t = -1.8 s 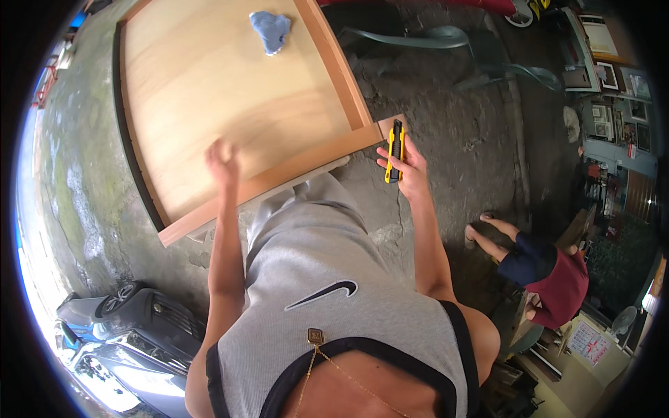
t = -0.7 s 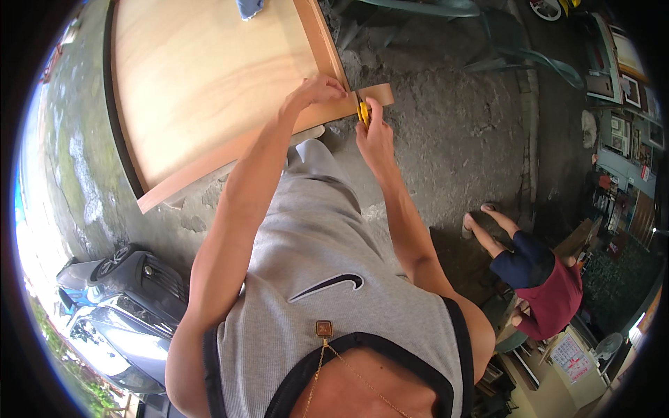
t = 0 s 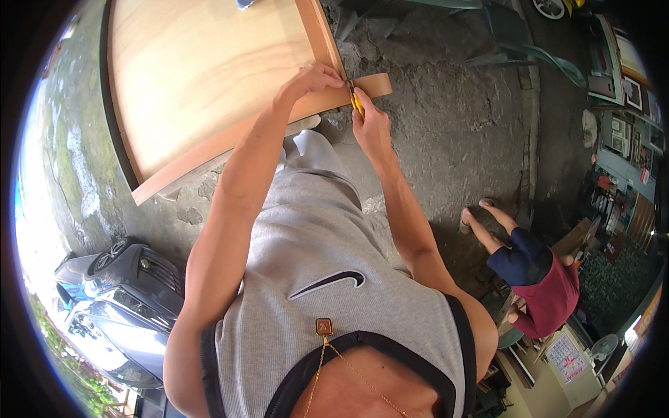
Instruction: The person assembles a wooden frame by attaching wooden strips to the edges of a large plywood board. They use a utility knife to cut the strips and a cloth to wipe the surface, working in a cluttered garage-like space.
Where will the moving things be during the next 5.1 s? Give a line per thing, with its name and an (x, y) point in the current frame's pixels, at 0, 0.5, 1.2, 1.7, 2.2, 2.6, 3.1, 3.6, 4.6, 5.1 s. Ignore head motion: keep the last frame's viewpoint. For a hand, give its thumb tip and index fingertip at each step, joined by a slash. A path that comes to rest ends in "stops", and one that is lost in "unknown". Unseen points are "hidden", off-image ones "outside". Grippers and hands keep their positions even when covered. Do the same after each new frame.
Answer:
yellow utility knife: (356, 102) (360, 110) (363, 122) (375, 132) (435, 85) (302, 59) (258, 43) stops
roll of brown tape: (375, 85) (375, 85) (375, 85) (375, 85) (421, 62) (256, 76) (211, 139) (200, 109) (342, 89) (307, 116)
left hand: (342, 85)/(338, 84) (342, 85)/(337, 84) (342, 84)/(336, 84) (338, 81)/(332, 68) (348, 99)/(347, 81) (266, 96)/(264, 88) (223, 158)/(221, 144) (198, 115)/(203, 106) (217, 163)/(217, 169) (162, 208)/(163, 207)
right hand: (357, 111)/(359, 90) (359, 119)/(362, 98) (361, 129)/(365, 108) (369, 134)/(378, 121) (418, 67)/(436, 71) (281, 56)/(291, 55) (229, 111)/(223, 100) (245, 122)/(241, 100) (354, 105)/(344, 90) (334, 121)/(326, 109)

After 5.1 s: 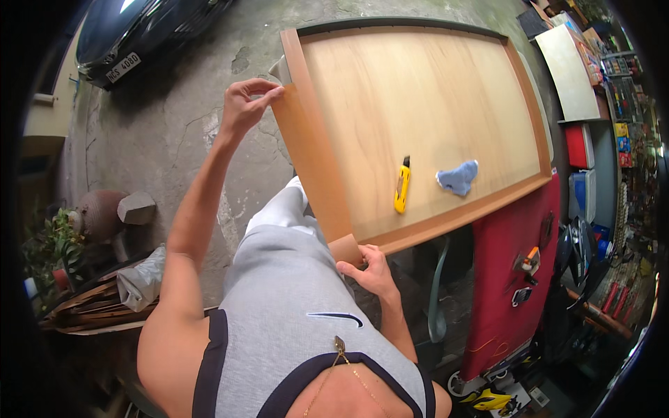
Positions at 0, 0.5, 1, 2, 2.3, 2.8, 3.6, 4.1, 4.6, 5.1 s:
roll of brown tape: (346, 252) (318, 127) (316, 122) (329, 95) (330, 96) (329, 99) (329, 106) (334, 107) (353, 185) (381, 273)
left hand: (282, 91)/(281, 90) (287, 49)/(285, 46) (285, 57)/(285, 54) (303, 36)/(302, 35) (303, 36)/(302, 35) (303, 37)/(301, 35) (305, 39)/(302, 38) (324, 21)/(312, 36) (333, 26)/(322, 33) (337, 122)/(327, 123)
right hand: (339, 266)/(346, 255) (310, 130)/(311, 137) (310, 133)/(314, 142) (326, 105)/(327, 111) (328, 106)/(329, 112) (326, 110)/(326, 114) (328, 114)/(327, 118) (334, 111)/(333, 121) (347, 207)/(353, 205) (371, 282)/(380, 284)

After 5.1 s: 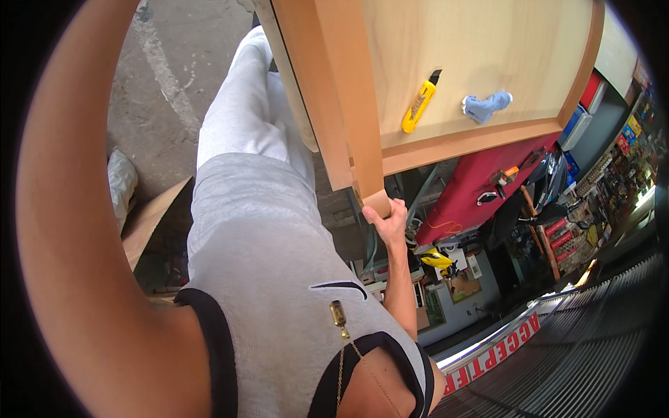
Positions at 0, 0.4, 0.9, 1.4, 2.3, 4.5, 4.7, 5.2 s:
roll of brown tape: (374, 205) (371, 212) (361, 200) (361, 196) (357, 190) (366, 196) stops
left hand: outside (334, 1)/outside (335, 5)/outside (336, 6)/outside unknown
right hand: (362, 210)/(369, 207) (367, 210)/(371, 210) (360, 192)/(360, 195) (359, 189)/(360, 194) (350, 186)/(360, 175) (326, 143)/(347, 152) (328, 158)/(349, 166) (351, 156)/(369, 165)

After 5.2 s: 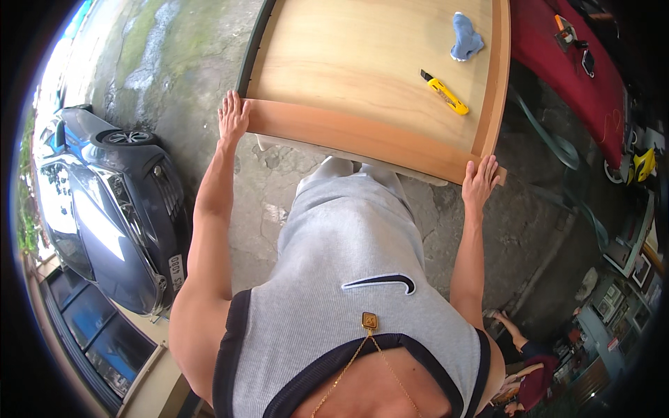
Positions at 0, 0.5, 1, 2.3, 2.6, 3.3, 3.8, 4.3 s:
left hand: (247, 108)/(236, 94) (236, 98)/(232, 97) (235, 94)/(232, 93) (230, 115)/(228, 110) (233, 101)/(230, 98) (232, 107)/(228, 104) (230, 127)/(230, 123) (268, 143)/(269, 131)
right hand: (470, 165)/(489, 157) (490, 166)/(493, 159) (490, 164)/(497, 151) (484, 181)/(489, 171) (489, 166)/(494, 156) (487, 173)/(491, 166) (480, 190)/(483, 187) (449, 185)/(454, 180)

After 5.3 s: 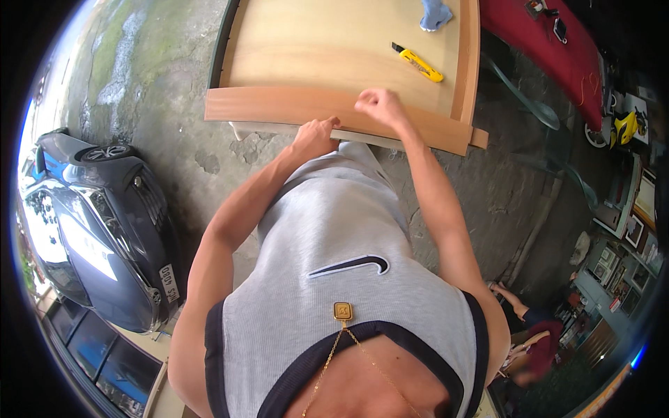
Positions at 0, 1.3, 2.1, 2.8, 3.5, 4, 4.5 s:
yellow utility knife: (419, 63) (463, 154) (462, 156) (461, 161) (459, 172) (474, 156) (446, 71)
roll of brown tape: (479, 138) (479, 138) (479, 138) (479, 138) (479, 138) (478, 138) (462, 63)
left hand: (334, 143)/(339, 125) (331, 126)/(324, 127) (331, 126)/(323, 126) (331, 125)/(324, 126) (330, 125)/(323, 126) (331, 124)/(324, 125) (322, 130)/(316, 126)
right hand: (362, 106)/(367, 97) (463, 141)/(468, 141) (461, 144)/(467, 141) (459, 151)/(465, 149) (458, 160)/(464, 157) (482, 139)/(486, 145) (445, 75)/(448, 62)

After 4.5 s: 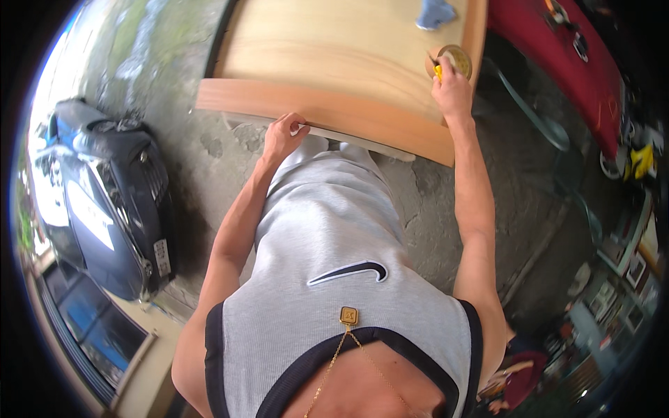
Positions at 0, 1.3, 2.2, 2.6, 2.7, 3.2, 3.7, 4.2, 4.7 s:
yellow utility knife: (438, 72) (461, 168) (463, 167) (464, 164) (468, 162) (467, 150) (463, 149) stops
roll of brown tape: (454, 63) (418, 62) stops
left hand: (304, 128)/(299, 123) (203, 84)/(201, 87) (294, 78)/(295, 72) (309, 95)/(311, 92) (309, 94)/(311, 92) (325, 92)/(327, 91) (449, 132)/(447, 128) (448, 130)/(441, 128) (447, 132)/(441, 127)
right hand: (436, 76)/(440, 62) (460, 148)/(466, 151) (460, 150)/(467, 147) (462, 145)/(468, 149) (465, 143)/(472, 148) (464, 137)/(473, 140) (458, 137)/(466, 135) stops

